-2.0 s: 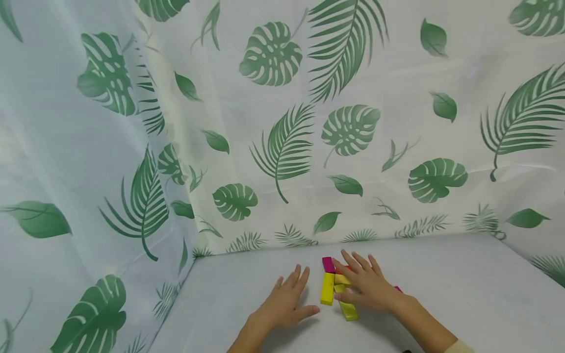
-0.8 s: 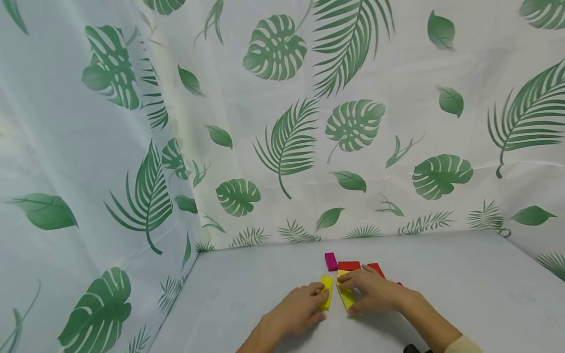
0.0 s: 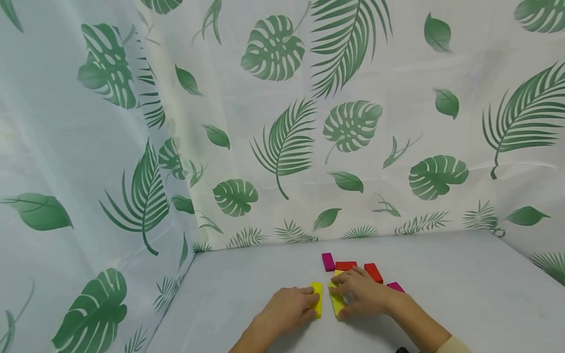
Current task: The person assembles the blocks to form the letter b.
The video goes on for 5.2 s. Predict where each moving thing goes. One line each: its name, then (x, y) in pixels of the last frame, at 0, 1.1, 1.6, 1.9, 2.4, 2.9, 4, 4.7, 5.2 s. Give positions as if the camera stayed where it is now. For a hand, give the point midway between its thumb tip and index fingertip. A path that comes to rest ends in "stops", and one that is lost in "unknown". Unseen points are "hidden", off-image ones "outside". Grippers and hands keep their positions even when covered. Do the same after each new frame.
yellow block: (316, 299) (301, 319) (300, 320) (301, 322) (301, 324) (304, 330) (310, 333) stops
yellow block: (337, 300) (316, 292) (315, 291) (315, 292) (315, 293) (315, 293) (314, 296) (312, 298) (311, 300)
left hand: (328, 310) (311, 325) (312, 326) (311, 327) (312, 331) (314, 335) (320, 340) (324, 343) (325, 344)
right hand: (341, 304) (321, 296) (320, 295) (321, 295) (321, 295) (322, 295) (320, 296) (318, 300) (317, 302)

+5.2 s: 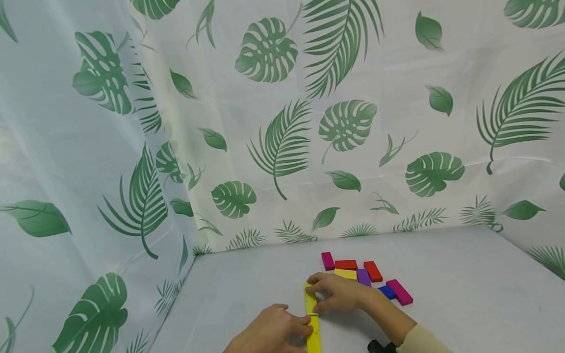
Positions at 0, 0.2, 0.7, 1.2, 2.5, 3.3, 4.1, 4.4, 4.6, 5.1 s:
right hand: (317, 301) (317, 301) (317, 303) (317, 303) (317, 304) (330, 279) (345, 270) (346, 272) (347, 273) (349, 278)

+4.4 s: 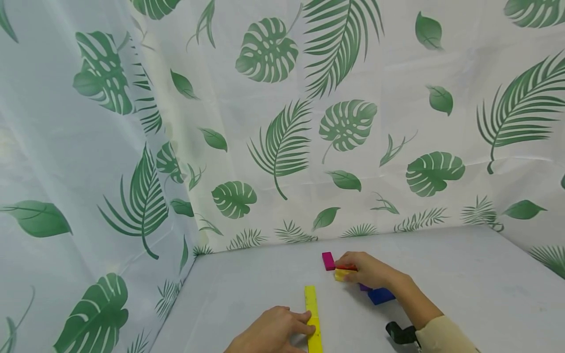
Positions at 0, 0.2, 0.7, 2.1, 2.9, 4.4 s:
light orange-yellow block: (343, 275) (344, 275) (343, 276) (333, 284) (325, 282) (318, 276)
right hand: (347, 272) (347, 273) (349, 278) (341, 286) (333, 286) (327, 277)

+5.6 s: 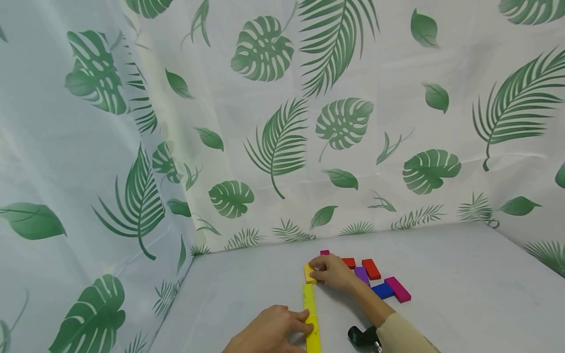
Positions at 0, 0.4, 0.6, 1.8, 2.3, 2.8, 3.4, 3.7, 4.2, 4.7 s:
right hand: (318, 269) (316, 271) (315, 271) (314, 272) (314, 272) (314, 268) (324, 258) (329, 260) stops

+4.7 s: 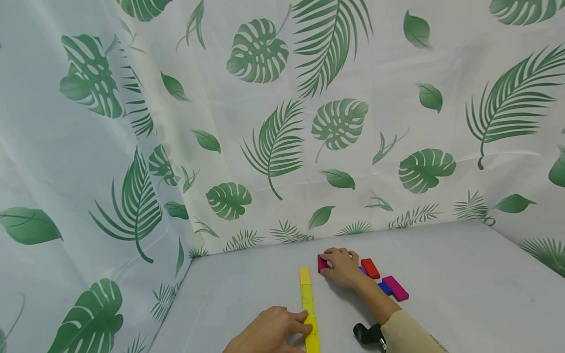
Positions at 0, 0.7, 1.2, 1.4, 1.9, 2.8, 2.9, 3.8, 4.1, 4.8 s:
magenta block: (322, 263) (320, 266) (318, 265) (317, 264) (314, 263) (311, 259) (311, 259) (304, 259) stops
right hand: (329, 263) (327, 266) (326, 266) (325, 265) (322, 264) (320, 259) (320, 259) (313, 261) stops

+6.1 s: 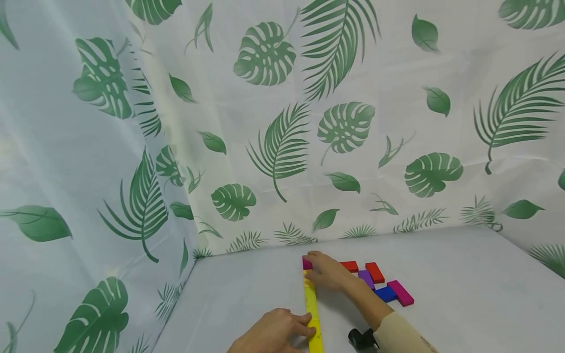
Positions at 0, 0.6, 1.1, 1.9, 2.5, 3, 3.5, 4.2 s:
red block: (349, 266) (349, 266) (349, 266) (349, 266) (344, 267) (343, 268) (339, 269) (338, 277)
right hand: (313, 267) (324, 269) (331, 268) (344, 266) (347, 269) (349, 272) (345, 275) (344, 278)

